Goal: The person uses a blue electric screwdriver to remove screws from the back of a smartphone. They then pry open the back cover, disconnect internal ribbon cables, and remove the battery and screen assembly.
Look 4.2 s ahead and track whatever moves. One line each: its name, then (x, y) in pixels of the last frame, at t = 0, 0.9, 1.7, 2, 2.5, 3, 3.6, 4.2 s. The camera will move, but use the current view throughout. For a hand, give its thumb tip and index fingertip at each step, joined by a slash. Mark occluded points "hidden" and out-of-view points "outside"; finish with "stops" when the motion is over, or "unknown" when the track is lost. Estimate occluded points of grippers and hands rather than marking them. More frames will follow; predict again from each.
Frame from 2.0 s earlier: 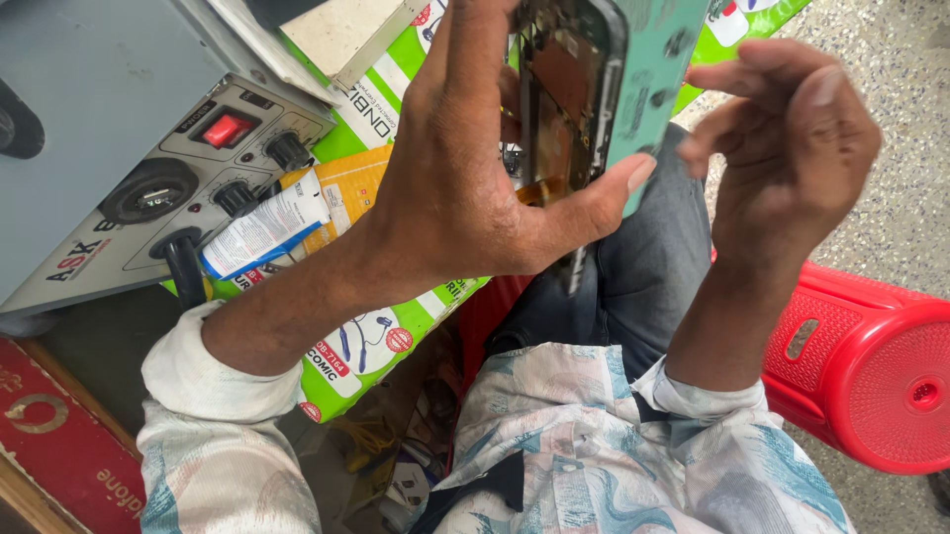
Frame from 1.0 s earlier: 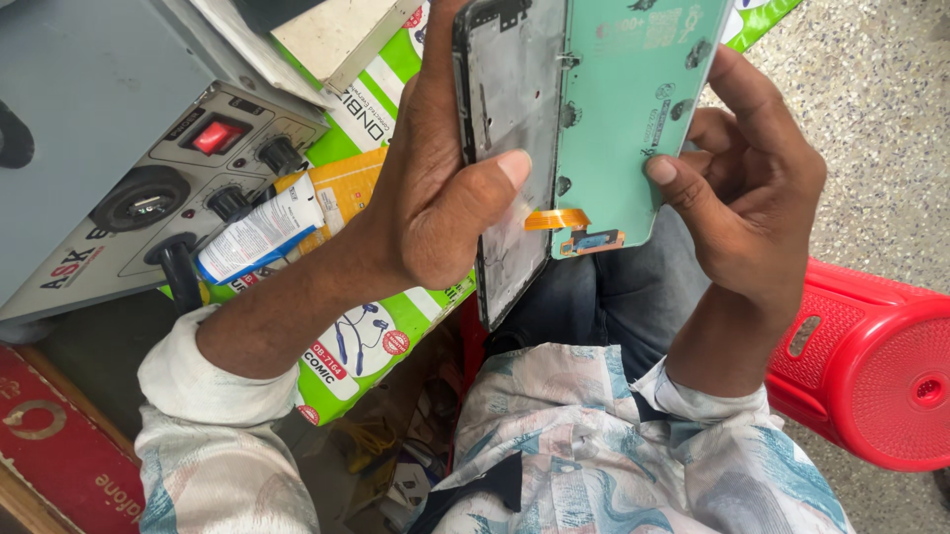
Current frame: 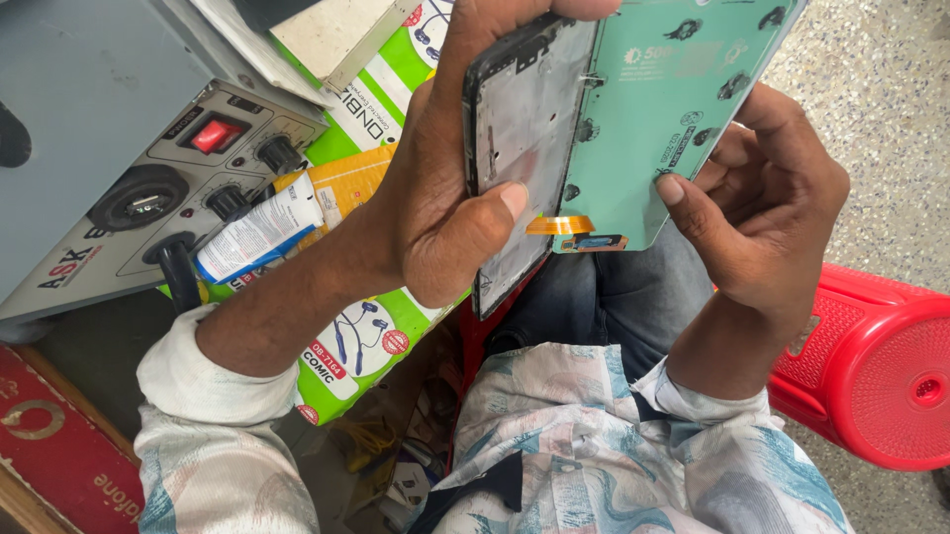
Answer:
smartphone body with grey metal plate: (527, 151) (508, 117) (510, 120) (510, 114) (509, 107) (504, 121) (507, 109) (504, 111)
green-backed screen assembly with orange ribbon cable: (663, 92) (609, 74) (620, 70) (615, 67) (608, 67) (609, 82) (627, 86) (647, 87)
left hand: (530, 180)/(536, 6) (504, 130)/outside (519, 148)/outside (520, 140)/outside (520, 134)/outside (498, 83)/(507, 20) (517, 59)/(500, 20) (521, 65)/(522, 30)
right hand: (667, 175)/(711, 86) (573, 186)/(694, 40) (554, 195)/(567, 166) (571, 193)/(582, 182) (608, 164)/(603, 153) (615, 147)/(670, 88) (632, 139)/outside (652, 138)/outside

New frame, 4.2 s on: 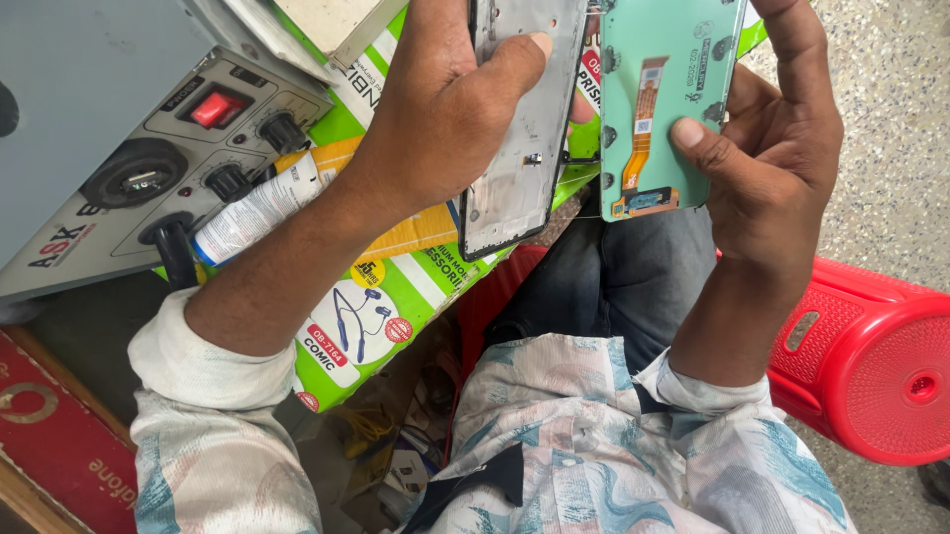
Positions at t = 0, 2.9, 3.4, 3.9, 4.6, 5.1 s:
smartphone body with grey metal plate: (520, 92) (466, 66) (479, 67) (485, 105) (511, 102) (506, 87)
green-backed screen assembly with orange ribbon cable: (668, 71) hidden (949, 135) (714, 49) (717, 53) (749, 64)
left hand: (540, 44)/(541, 6) outside/(493, 4) outside/(513, 4) (474, 57)/(494, 19) (516, 61)/(513, 23) (507, 42)/(493, 9)

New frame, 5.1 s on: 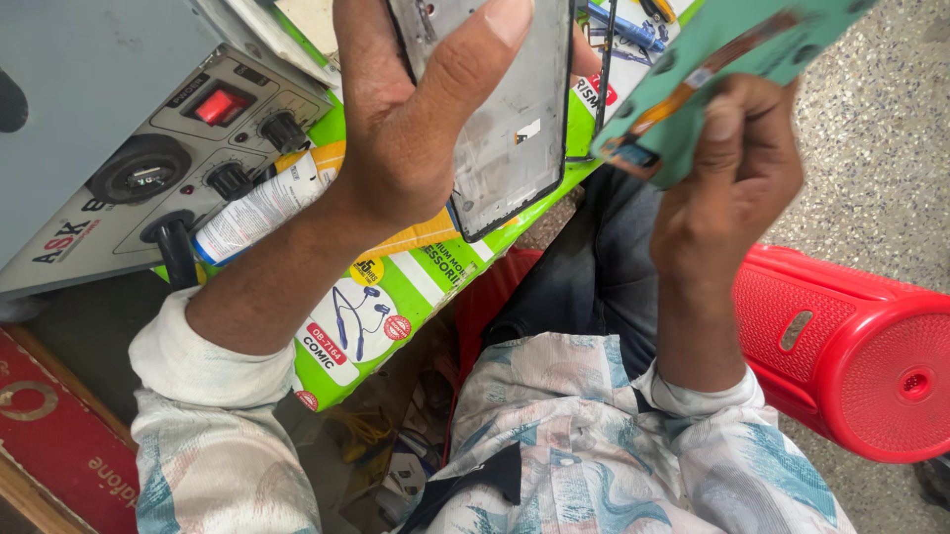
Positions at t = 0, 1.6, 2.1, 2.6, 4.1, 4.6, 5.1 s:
smartphone body with grey metal plate: (502, 82) (486, 60) (483, 46) (449, 28) (491, 145) (508, 149) (537, 82)
left hand: (502, 37)/(488, 7) outside outside outside (545, 26)/(559, 38) (569, 68)/(594, 52) outside

